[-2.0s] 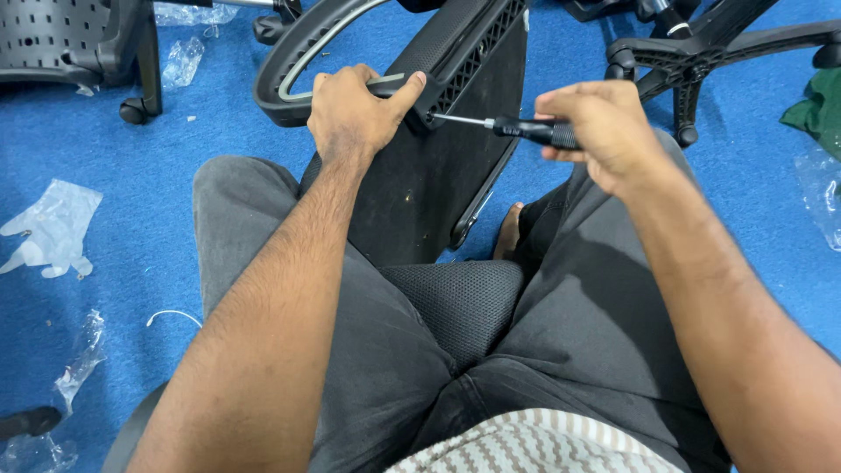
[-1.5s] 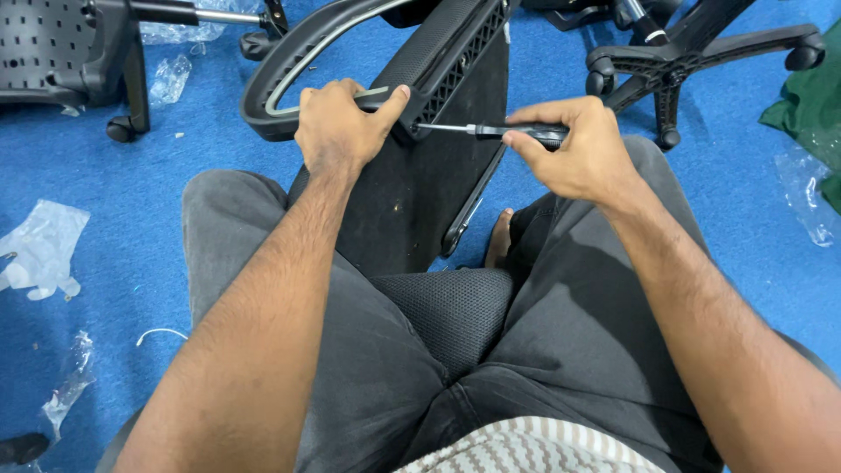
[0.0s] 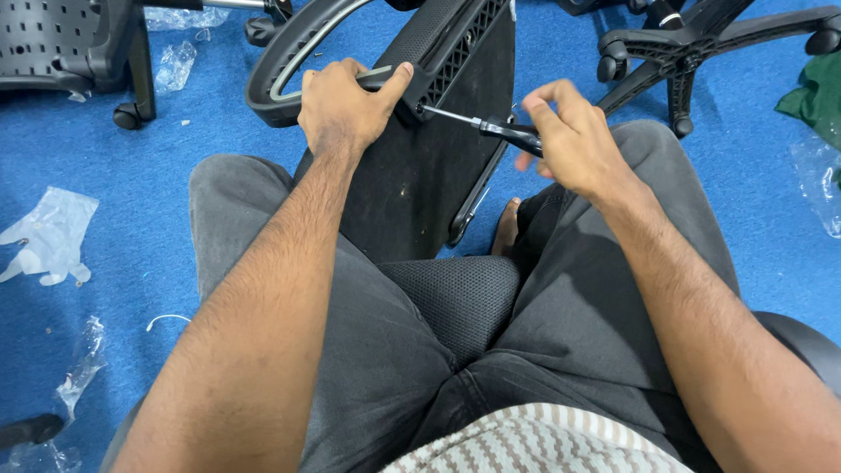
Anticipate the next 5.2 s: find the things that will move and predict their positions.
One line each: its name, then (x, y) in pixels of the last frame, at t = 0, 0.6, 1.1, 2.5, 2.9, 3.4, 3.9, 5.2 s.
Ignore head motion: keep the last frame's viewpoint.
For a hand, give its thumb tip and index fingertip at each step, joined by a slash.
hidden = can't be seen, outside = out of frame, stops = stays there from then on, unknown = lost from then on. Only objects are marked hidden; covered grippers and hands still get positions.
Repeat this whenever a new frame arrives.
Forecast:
left hand: (410, 72)/(369, 91) (408, 73)/(368, 92) (409, 74)/(366, 89) (412, 80)/(365, 93) (414, 81)/(367, 82) (420, 87)/(373, 94) stops
right hand: (527, 115)/(531, 107) (532, 119)/(536, 109) (532, 105)/(547, 94) (517, 141)/(500, 110) (509, 128)/(507, 163) (508, 136)/(524, 102) (511, 138)/(518, 121) (531, 136)/(519, 129)

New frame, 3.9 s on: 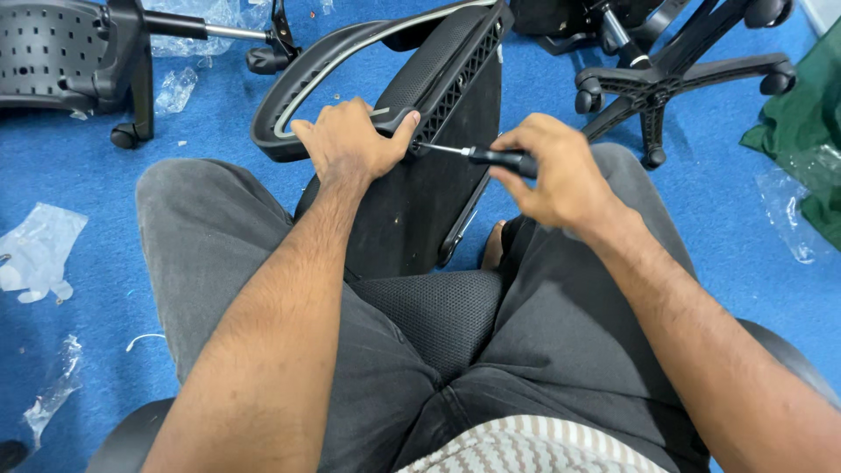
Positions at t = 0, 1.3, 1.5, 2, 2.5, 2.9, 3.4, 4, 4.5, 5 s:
right hand: (494, 168)/(500, 151) (513, 165)/(501, 159) (519, 143)/(529, 172) (513, 135)/(519, 128) (510, 136)/(520, 128) (518, 135)/(525, 121) (506, 132)/(527, 101) (513, 136)/(519, 129) (514, 138)/(527, 114) (513, 134)/(522, 122)

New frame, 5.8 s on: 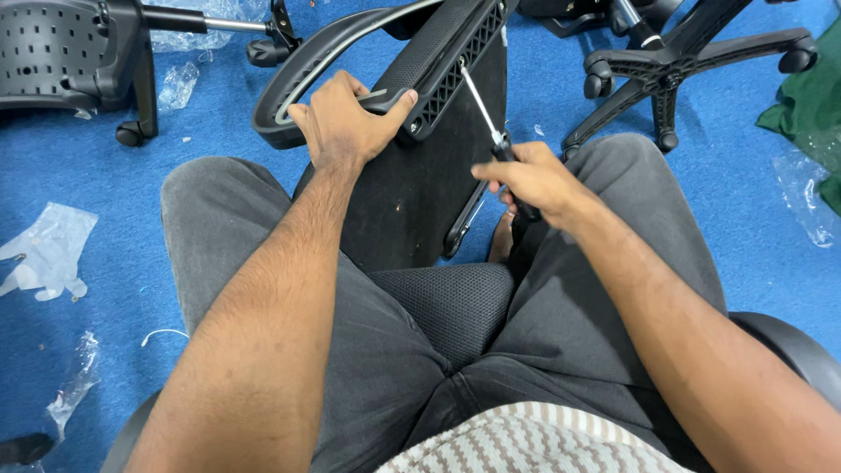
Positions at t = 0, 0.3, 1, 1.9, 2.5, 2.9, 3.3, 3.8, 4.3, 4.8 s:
black-handled screwdriver: (501, 147) (480, 140) (454, 144) (461, 144) (460, 143) (456, 147) (455, 148) (467, 145) (456, 120) (460, 116)
left hand: (411, 101)/(365, 104) (407, 101)/(360, 103) (410, 110)/(369, 107) (415, 109)/(369, 109) (416, 117)/(365, 112) (411, 128)/(361, 110) (417, 143)/(359, 126) (405, 136)/(372, 119) (406, 130)/(373, 119) (408, 142)/(373, 114)
right hand: (481, 173)/(495, 184) (445, 153)/(442, 160) (417, 146)/(432, 147) (427, 143)/(431, 153) (420, 141)/(422, 153) (420, 137)/(429, 159) (418, 137)/(427, 161) (432, 138)/(437, 153) (419, 127)/(422, 134) (421, 123)/(425, 142)

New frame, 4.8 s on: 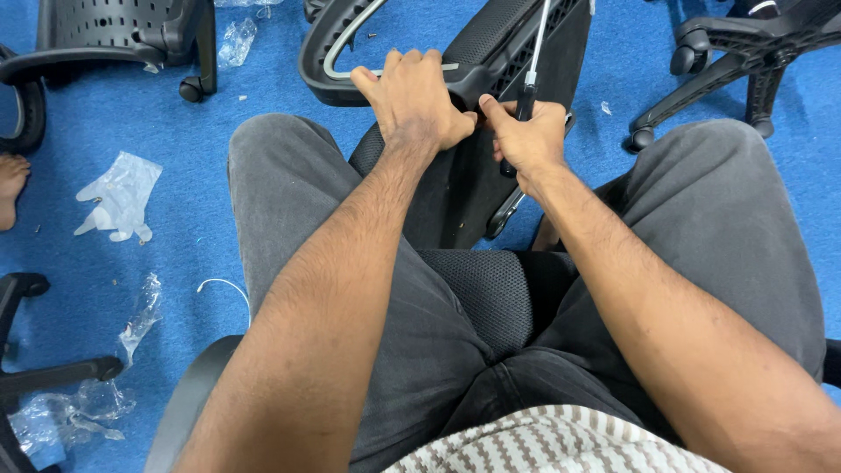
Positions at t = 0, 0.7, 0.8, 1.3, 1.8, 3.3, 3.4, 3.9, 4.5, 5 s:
black-handled screwdriver: (527, 95) (552, 98) (570, 84) (557, 134) (556, 125) (556, 136) (556, 133) (546, 148) (572, 84) (573, 85)
black chair seat with armrests: (468, 118) (468, 118) (464, 117) (467, 117) (467, 117) (466, 119) (464, 122) (469, 118) (495, 116) (495, 126)
left hand: (466, 118)/(432, 86) (475, 113)/(428, 68) (471, 107)/(423, 62) (474, 105)/(425, 59) (474, 107)/(425, 59) (476, 120)/(429, 74) (476, 120)/(428, 73) (480, 117)/(431, 72) (512, 121)/(479, 55) (464, 88)/(393, 119)
right hand: (483, 99)/(484, 120) (520, 109)/(519, 115) (544, 94)/(540, 110) (575, 128)/(561, 129) (579, 117)/(563, 121) (578, 132)/(575, 164) (573, 140)/(576, 144) (558, 147)/(553, 180) (537, 77)/(539, 124) (531, 90)/(538, 121)

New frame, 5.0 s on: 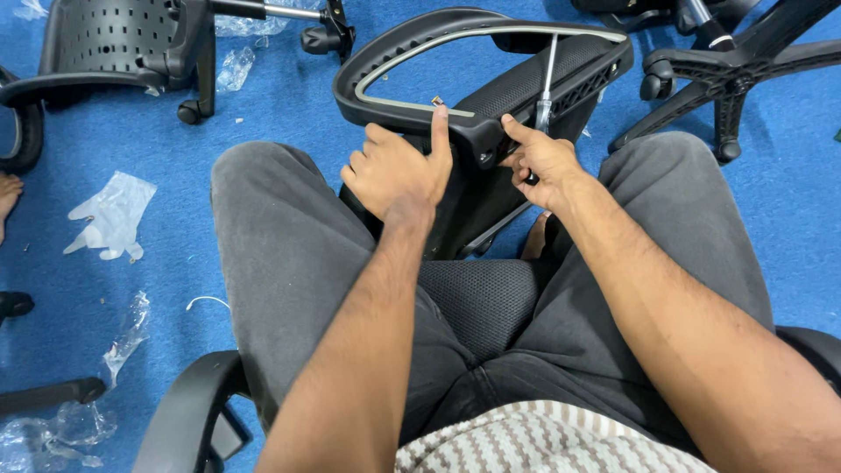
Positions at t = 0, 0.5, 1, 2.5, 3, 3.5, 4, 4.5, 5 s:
black-handled screwdriver: (543, 112) (584, 106) (612, 110) (600, 133) (603, 142) (603, 135) (607, 128) (606, 132) (612, 129)
black chair seat with armrests: (473, 147) (444, 142) (426, 143) (421, 123) (415, 123) (415, 119) stops
left hand: (443, 112)/(378, 139) (387, 51)/(332, 78) (339, 48)/(298, 48) (533, 101)/(515, 37) (536, 95)/(517, 19) (544, 94)/(519, 22) (552, 102)/(505, 33) (558, 106)/(508, 31) (550, 102)/(502, 42)
right hand: (505, 116)/(513, 143) (562, 94)/(552, 130) (568, 101)/(561, 116) (604, 143)/(592, 157) (612, 143)/(592, 156) (613, 138)/(593, 151) (621, 135)/(598, 149) (619, 136)/(592, 154) (622, 127)/(590, 140)

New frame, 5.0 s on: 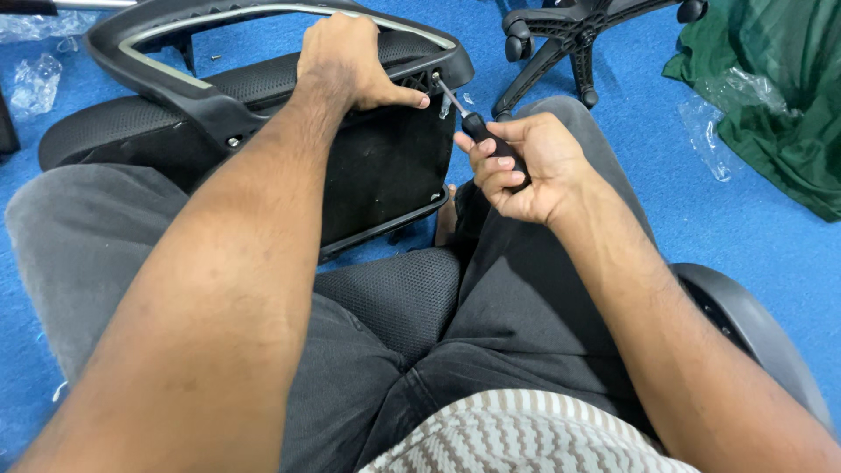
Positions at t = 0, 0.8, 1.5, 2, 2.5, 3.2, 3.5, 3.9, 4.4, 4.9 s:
right hand: (486, 124)/(460, 142) (509, 123)/(493, 137) (491, 122)/(483, 140) (497, 135)/(497, 143) (504, 117)/(503, 128) (495, 131)/(539, 98) (504, 129)/(535, 100) (502, 125)/(487, 147) (506, 128)/(498, 144) (510, 129)/(501, 146)

